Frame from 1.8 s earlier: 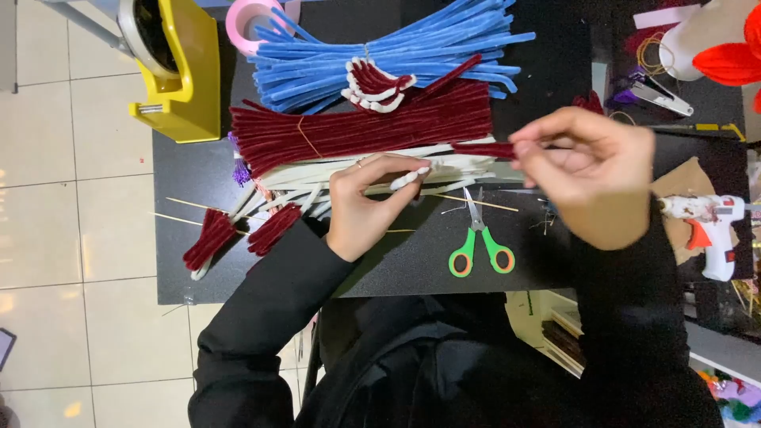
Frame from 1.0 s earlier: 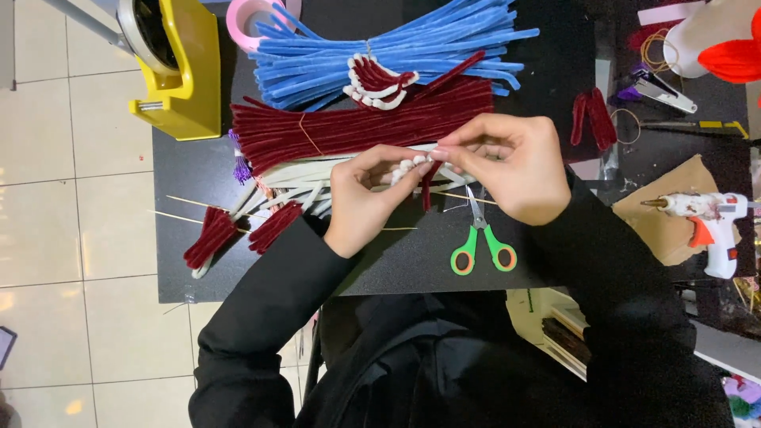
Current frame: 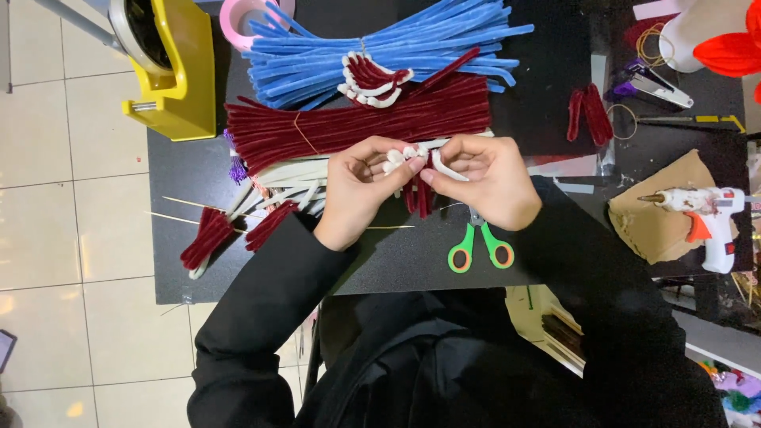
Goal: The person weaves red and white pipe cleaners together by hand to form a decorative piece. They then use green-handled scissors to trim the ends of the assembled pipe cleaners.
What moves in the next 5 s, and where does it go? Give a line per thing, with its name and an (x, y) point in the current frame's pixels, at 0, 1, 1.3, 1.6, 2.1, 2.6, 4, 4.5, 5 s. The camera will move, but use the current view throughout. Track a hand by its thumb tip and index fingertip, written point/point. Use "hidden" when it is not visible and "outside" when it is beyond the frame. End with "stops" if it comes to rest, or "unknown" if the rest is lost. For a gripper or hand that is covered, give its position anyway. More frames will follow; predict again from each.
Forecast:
red and white woven pipe cleaner piece: (416, 174) (412, 172) (409, 172) (408, 170) (408, 168) (412, 163) (445, 174) (427, 161) (425, 164)
short folded red pipe cleaner: (574, 114) (574, 114) (574, 114) (574, 114) (574, 114) (574, 114) (574, 114) (596, 105) (479, 151)
left hand: (423, 165)/(416, 145) (421, 156)/(409, 143) (414, 155)/(402, 143) (416, 152)/(402, 141) (414, 149)/(402, 125) (419, 150)/(410, 126) (430, 190)/(437, 157) (419, 170)/(416, 151) (410, 159)/(419, 144)
right hand: (426, 180)/(433, 168) (426, 174)/(431, 163) (420, 182)/(422, 171) (422, 176)/(419, 173) (419, 174)/(415, 173) (411, 178)/(405, 189) (543, 177)/(518, 181) (605, 123)/(604, 126) (517, 144)/(514, 150)

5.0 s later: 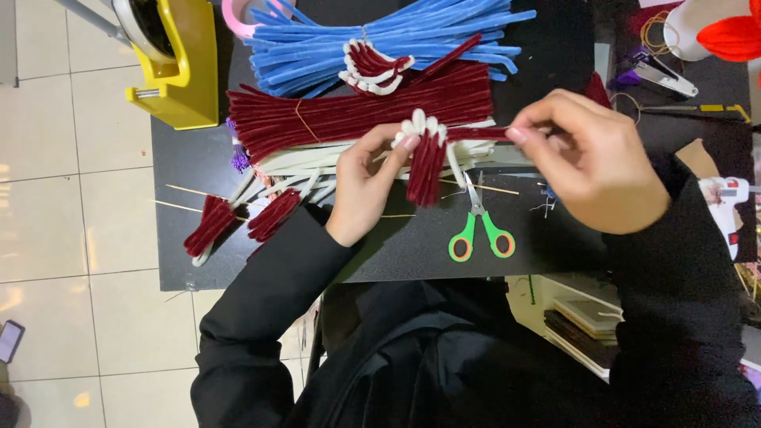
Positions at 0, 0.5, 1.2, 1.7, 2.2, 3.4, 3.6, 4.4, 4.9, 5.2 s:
red and white woven pipe cleaner piece: (426, 152) (423, 154) (430, 162) (425, 162) (421, 163) (426, 145) (429, 149) (435, 155) (440, 158) (436, 164)
short folded red pipe cleaner: (478, 133) (456, 128) (450, 147) (428, 138) (418, 148) (431, 137) (432, 136) hidden hidden hidden
left hand: (411, 147)/(420, 132) (413, 155)/(417, 139) (423, 152)/(428, 144) (412, 142)/(421, 135) (408, 138)/(420, 130) (418, 143)/(423, 137) (425, 148)/(429, 138) (429, 155)/(430, 151) (425, 157)/(416, 156) (426, 155)/(426, 129)
right hand: (518, 131)/(515, 137) (486, 124)/(491, 127) (460, 134)/(489, 143) (436, 123)/(422, 110) (415, 125)/(423, 116) (430, 142)/(437, 111) (436, 130)/(437, 107) (442, 121)/(448, 110) (444, 117)/(450, 106) (432, 132)/(438, 116)

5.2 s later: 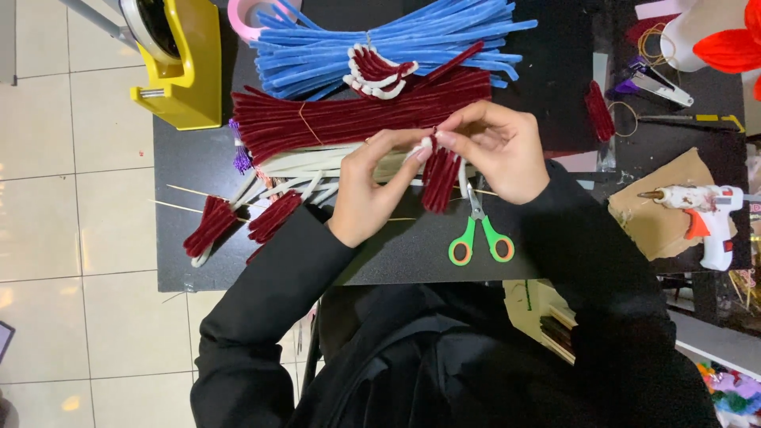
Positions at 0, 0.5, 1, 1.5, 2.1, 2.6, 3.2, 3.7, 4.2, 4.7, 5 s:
red and white woven pipe cleaner piece: (440, 166) (442, 140) (439, 144) (436, 137) (420, 144) (432, 161) (434, 142) (429, 148) (433, 154) (431, 165) (434, 174)
short folded red pipe cleaner: (597, 112) (597, 112) (597, 112) (597, 112) (597, 112) (597, 112) (594, 105) (588, 114) (473, 128) (444, 144) (442, 156)
left hand: (430, 157)/(431, 132) (424, 137)/(422, 128) (426, 140)/(420, 132) (419, 140)/(414, 119) (411, 129)/(404, 115) (427, 143)/(417, 125) (410, 139)/(416, 116) (412, 140)/(420, 129) (420, 151)/(426, 136) (424, 154)/(428, 147) (428, 156)/(432, 147)
right hand: (437, 136)/(442, 120) (428, 143)/(434, 138) (430, 139)/(429, 144) (431, 145)/(430, 156) (431, 144)/(437, 153) (422, 143)/(426, 144) (605, 128)/(607, 126) (609, 130)/(613, 131) (499, 117)/(486, 109) (458, 132)/(451, 136) (447, 142)/(445, 140)

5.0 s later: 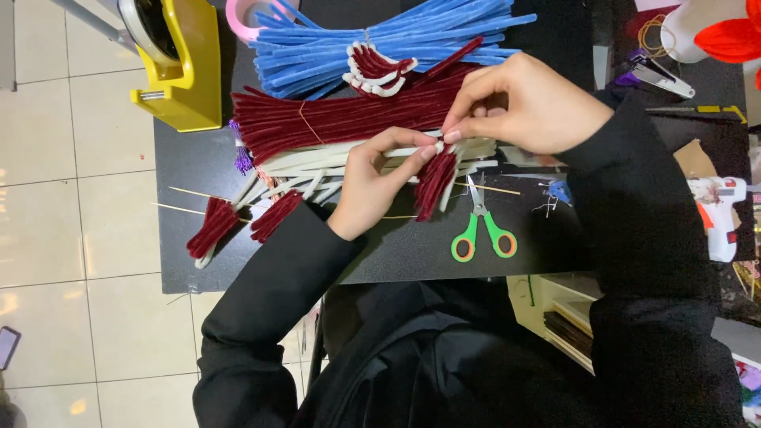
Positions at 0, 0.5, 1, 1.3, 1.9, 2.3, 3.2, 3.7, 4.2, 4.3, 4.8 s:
red and white woven pipe cleaner piece: (435, 172) (427, 161) (413, 165) (411, 166) (425, 150) (434, 157) (412, 173) (411, 175) (429, 170) (430, 170) (439, 175)
short folded red pipe cleaner: (442, 155) (425, 146) hidden hidden hidden hidden hidden hidden hidden hidden hidden
left hand: (429, 154)/(432, 145) (419, 137)/(420, 125) (417, 137)/(417, 125) (417, 137)/(417, 125) (425, 147)/(398, 105) (424, 144)/(413, 94) (424, 141)/(423, 138) (422, 139)/(421, 136) (441, 153)/(436, 133) (438, 151)/(433, 133) (446, 155)/(441, 139)
right hand: (448, 140)/(445, 137) (434, 138)/(432, 118) (430, 140)/(430, 124) (428, 147)/(429, 130) (444, 128)/(450, 110) (449, 129)/(453, 118) (431, 156)/(429, 146) (427, 159)/(424, 146) (448, 151)/(450, 123) (446, 151)/(450, 124) (447, 152)/(453, 130)

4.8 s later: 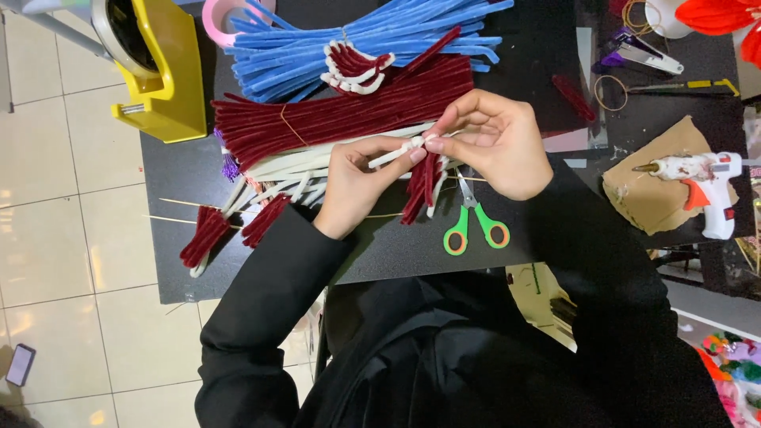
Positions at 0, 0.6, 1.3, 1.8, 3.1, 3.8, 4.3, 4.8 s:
short folded red pipe cleaner: (573, 97) (573, 97) (573, 97) (573, 97) (474, 138) (458, 141) (439, 156) (434, 177)
left hand: (427, 150)/(422, 134) (430, 158)/(427, 144) (419, 145)/(418, 137) (429, 157)/(419, 135) (417, 162)/(424, 146) (422, 165)/(425, 156) (426, 161)/(427, 152) (423, 156)/(423, 150)
right hand: (429, 146)/(434, 124) (428, 152)/(435, 133) (432, 147)/(429, 133) (429, 149)/(428, 137) (508, 134)/(514, 122) (484, 134)/(495, 131) (446, 141)/(448, 130) (430, 151)/(426, 150)

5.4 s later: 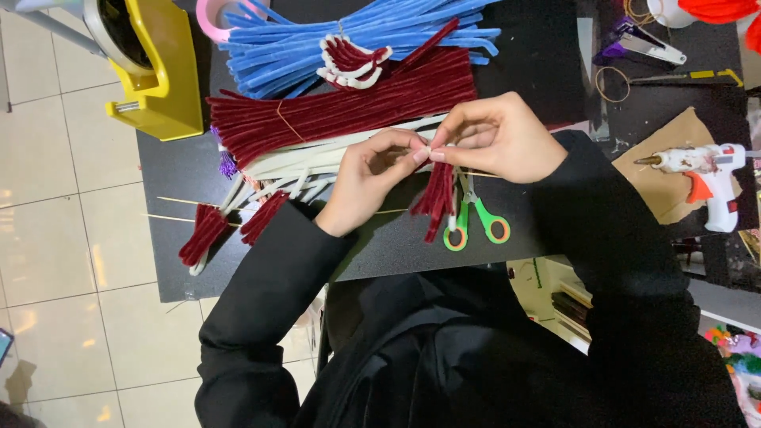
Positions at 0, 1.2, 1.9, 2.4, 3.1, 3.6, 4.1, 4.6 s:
red and white woven pipe cleaner piece: (438, 188) (437, 180) (418, 167) (441, 152) (452, 156) (458, 170) (461, 171) (453, 157)
left hand: (429, 156)/(431, 148) (432, 159)/(430, 142) (415, 147)/(414, 134) (427, 153)/(422, 132) (432, 169)/(431, 140) (442, 183)/(436, 151) (433, 182)/(442, 158) (433, 179)/(440, 168)
right hand: (432, 157)/(427, 140) (425, 147)/(430, 130) (425, 145)/(430, 92) (445, 143)/(449, 121) (448, 139)/(443, 121) (430, 166)/(431, 141) (437, 171)/(431, 142) (430, 162)/(423, 127)

